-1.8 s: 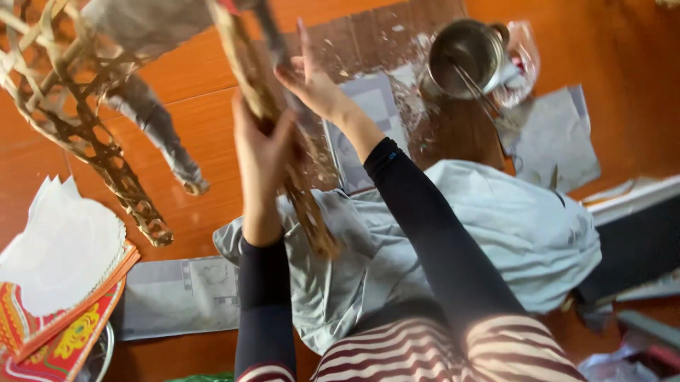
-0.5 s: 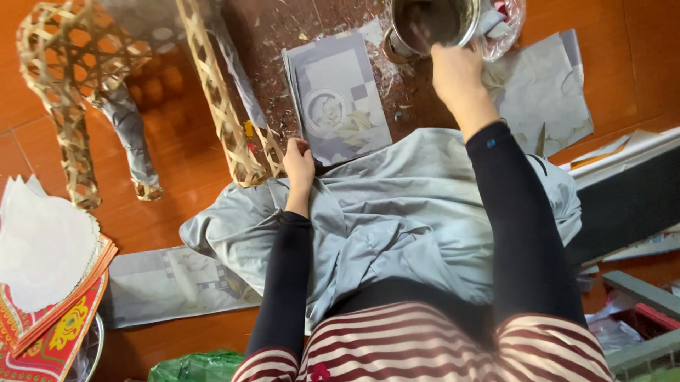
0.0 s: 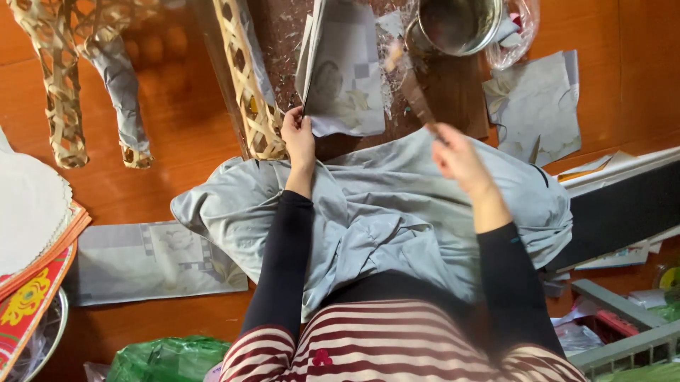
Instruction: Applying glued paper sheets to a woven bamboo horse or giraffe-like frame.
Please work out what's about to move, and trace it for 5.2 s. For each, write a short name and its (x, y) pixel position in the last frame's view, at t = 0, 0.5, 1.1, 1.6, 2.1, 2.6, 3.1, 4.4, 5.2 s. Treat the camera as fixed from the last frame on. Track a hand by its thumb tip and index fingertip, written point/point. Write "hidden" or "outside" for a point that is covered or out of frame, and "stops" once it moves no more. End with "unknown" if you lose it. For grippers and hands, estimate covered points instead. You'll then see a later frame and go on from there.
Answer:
wooden glue brush: (414, 93) (318, 51) (338, 141) (375, 46) (365, 148) (386, 134) (329, 62) (443, 56) (443, 56)
grey patterned paper sheet: (346, 69) (332, 63) (337, 78) (332, 69) (337, 78) (340, 74) (337, 61) (353, 71) (357, 73)
left hand: (312, 117)/(307, 108) (314, 121)/(310, 118) (312, 114)/(317, 121) (324, 127)/(327, 125) (320, 122)/(324, 123) (323, 126)/(326, 125) (325, 124)/(326, 128) (333, 120)/(332, 131) (331, 118)/(335, 130)
right hand: (435, 141)/(426, 128) (342, 87)/(344, 64) (362, 186)/(359, 159) (384, 92)/(391, 66) (390, 188)/(385, 167) (400, 176)/(397, 151) (354, 104)/(354, 76) (339, 148)/(335, 127) (341, 143)/(338, 126)

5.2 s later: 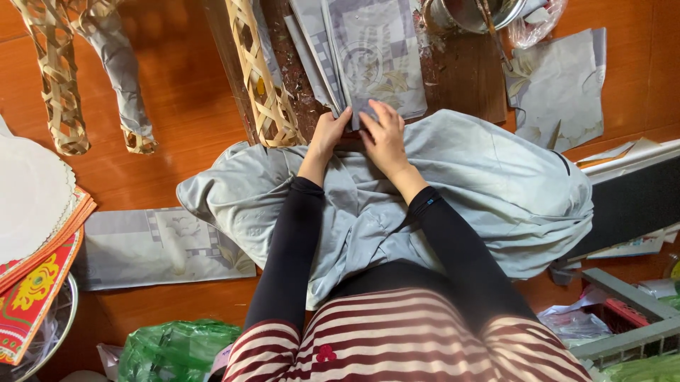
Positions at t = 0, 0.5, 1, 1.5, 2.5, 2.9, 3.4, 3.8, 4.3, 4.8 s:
woven bamboo horse frame: (90, 21) (90, 21) (90, 21) (90, 21) outside outside outside outside outside outside
grey patterned paper sheet: (379, 58) (381, 60) (380, 59) (378, 48) (347, 212) (310, 82) (315, 51) (317, 44) (307, 49) (304, 46)
left hand: (350, 107)/(354, 119) (352, 109)/(355, 123) (354, 111)/(352, 126) (351, 114)/(349, 130) (321, 44)/(328, 34) (237, 38)/(274, 39) (254, 48)/(257, 41) (258, 50)/(258, 44) (262, 54)/(261, 50) (262, 56)/(258, 55)
right hand: (361, 134)/(359, 115) (354, 134)/(359, 120) (363, 126)/(365, 120) (403, 77)/(407, 75) (325, 132)/(294, 141) outside outside outside outside outside

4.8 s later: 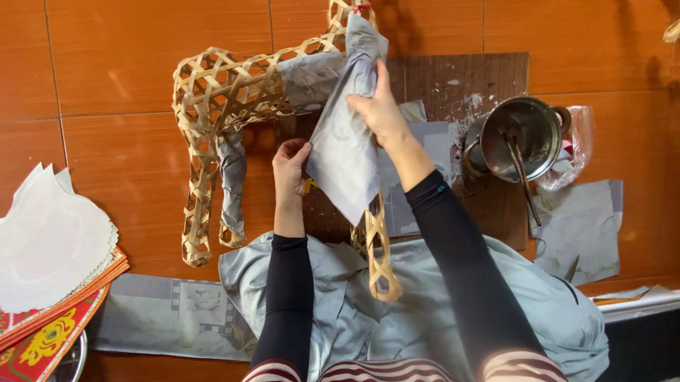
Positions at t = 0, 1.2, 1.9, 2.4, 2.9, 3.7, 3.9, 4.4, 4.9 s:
woven bamboo horse frame: (276, 90) (284, 77) (277, 80) (273, 86) (265, 91) (266, 114) (277, 102) (312, 102) (302, 118)
wooden glue brush: (523, 178) (523, 178) (523, 178) (523, 178) (523, 178) (523, 178) (523, 178) (509, 145) (500, 124)
grey patterned paper sheet: (346, 143) (354, 120) (359, 130) (352, 127) (341, 110) (343, 125) (356, 111) hidden hidden
left hand: (309, 143)/(305, 141) (366, 79)/(352, 51) (360, 85)/(346, 58) (343, 104)/(334, 100) (328, 141)/(333, 130) (150, 201)/(136, 194) (160, 182)/(174, 176) (297, 140)/(313, 131) (367, 185)/(348, 175)
right hand: (345, 97)/(368, 61) (365, 58)/(358, 72) (389, 159)/(333, 161) (356, 127)/(341, 129) (339, 170)/(357, 133) (374, 229)/(363, 198) (380, 224)/(373, 187) (531, 136)/(516, 122) (489, 143)/(498, 130)

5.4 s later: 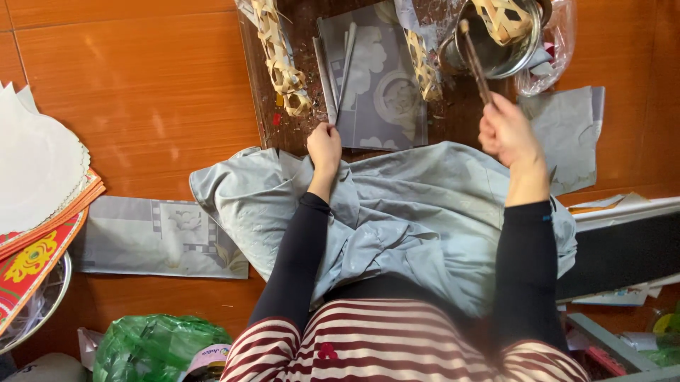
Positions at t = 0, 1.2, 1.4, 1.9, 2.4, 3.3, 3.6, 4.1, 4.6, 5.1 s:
wooden glue brush: (478, 69) (346, 143) (370, 161) (385, 137) (398, 55) (503, 61) (501, 76) stops
grey patterned paper sheet: (382, 87) (358, 84) (360, 89) (364, 87) (363, 84) (390, 94) (402, 92) (395, 95) (373, 86) (363, 90)
left hand: (335, 126)/(334, 126) (331, 125)/(340, 128) (326, 119)/(339, 124) (330, 122)/(337, 129) (333, 124)/(341, 129) (350, 135)/(345, 124) (353, 134)/(345, 122) (334, 124)/(342, 130) (348, 132)/(341, 124) (342, 134)/(344, 123)
right hand: (485, 107)/(479, 110) (369, 189)/(360, 159) (392, 198)/(386, 174) (405, 170)/(400, 155) (404, 97)/(416, 78) (497, 95)/(505, 86) (370, 156)/(360, 134) (366, 155)/(369, 146) (361, 154)/(362, 145) (350, 160)/(350, 140)

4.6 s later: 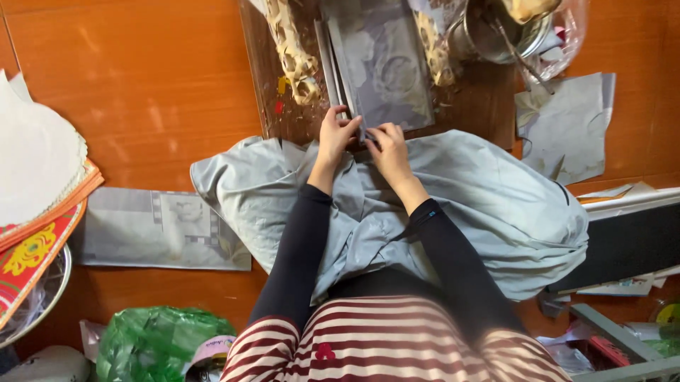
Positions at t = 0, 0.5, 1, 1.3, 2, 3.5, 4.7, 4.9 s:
woven bamboo horse frame: (292, 48) (292, 48) (292, 48) (292, 48) outside outside (303, 21) (295, 53)
grey patterned paper sheet: hidden hidden hidden hidden outside outside (434, 7) (465, 34)
grey patterned paper sheet: (388, 66) (382, 72) (384, 73) (383, 64) (396, 201) (325, 132) (304, 109) (309, 103)
left hand: (356, 116)/(348, 109) (349, 119)/(350, 108) (350, 116)/(351, 106) (338, 110)/(336, 102) (358, 122)/(343, 91) (299, 65)/(295, 35) (316, 96)/(286, 95) (315, 89)/(284, 92)
right hand: (369, 139)/(370, 130) (357, 146)/(359, 124) (365, 135)/(372, 131) (408, 119)/(412, 114) (408, 226)/(399, 221) (297, 96)/(305, 49) (308, 88)/(313, 65) (319, 107)/(319, 80)

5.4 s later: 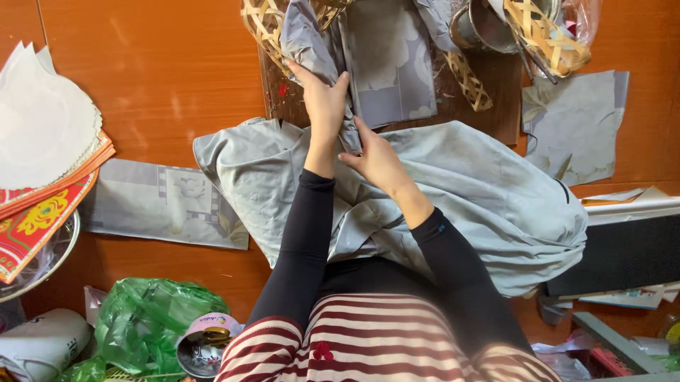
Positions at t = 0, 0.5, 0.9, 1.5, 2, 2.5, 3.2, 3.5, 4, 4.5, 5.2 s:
woven bamboo horse frame: (313, 21) (324, 8) (318, 9) (318, 6) (326, 2) (326, 3) outside outside outside outside outside
grey patterned paper sheet: outside (504, 3) outside outside outside outside outside outside outside outside outside
grey patterned paper sheet: (324, 74) (329, 76) (330, 78) (330, 83) (330, 83) (327, 84) (329, 81) (328, 84) (297, 76) outside outside
left hand: (348, 73)/(285, 57) (348, 77)/(335, 66) (344, 75)/(333, 62) (345, 81)/(332, 65) (345, 79)/(337, 68) (314, 73)/(337, 73) (320, 79)/(309, 70) (327, 88)/(303, 70) (337, 152)/(338, 133) (273, 31)/(276, 18) (230, 203)/(207, 206)
right hand: (340, 153)/(357, 109) (383, 119)/(346, 130) (388, 129)/(375, 134) (361, 56)/(362, 66) (349, 65)/(352, 74) (341, 61)/(330, 64) (321, 32)/outside (304, 38)/(314, 1) (473, 136)/(462, 135) (473, 136)/(460, 134) (468, 112)/(460, 122)

